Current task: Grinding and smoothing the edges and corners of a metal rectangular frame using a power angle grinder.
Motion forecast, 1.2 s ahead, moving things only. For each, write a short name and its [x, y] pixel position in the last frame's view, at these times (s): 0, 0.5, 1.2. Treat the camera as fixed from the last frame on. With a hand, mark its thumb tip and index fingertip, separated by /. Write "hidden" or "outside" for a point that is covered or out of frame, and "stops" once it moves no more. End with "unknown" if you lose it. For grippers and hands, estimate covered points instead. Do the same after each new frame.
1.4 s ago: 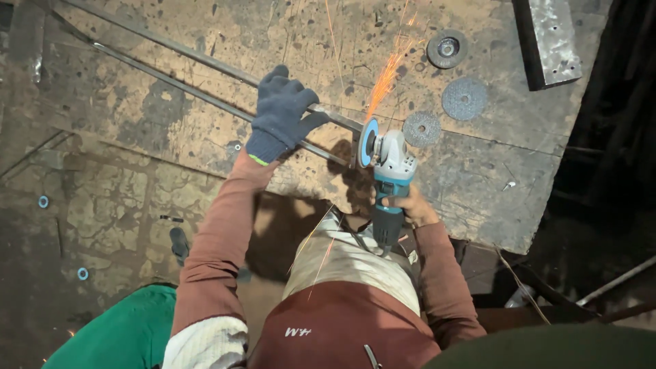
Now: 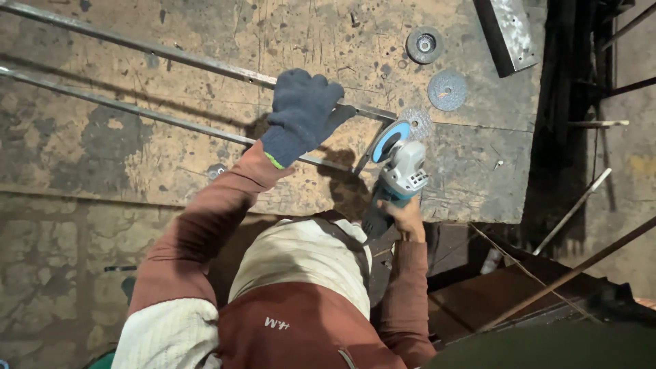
teal and silver angle grinder: [399, 176] [401, 210] [389, 218]
long rectangular metal frame: [200, 90] [200, 118] [168, 122]
left hand: [353, 115]/[333, 102] [343, 137]/[325, 125] [313, 162]/[297, 151]
right hand: [383, 206]/[388, 179] [383, 237]/[393, 212] [363, 248]/[387, 227]

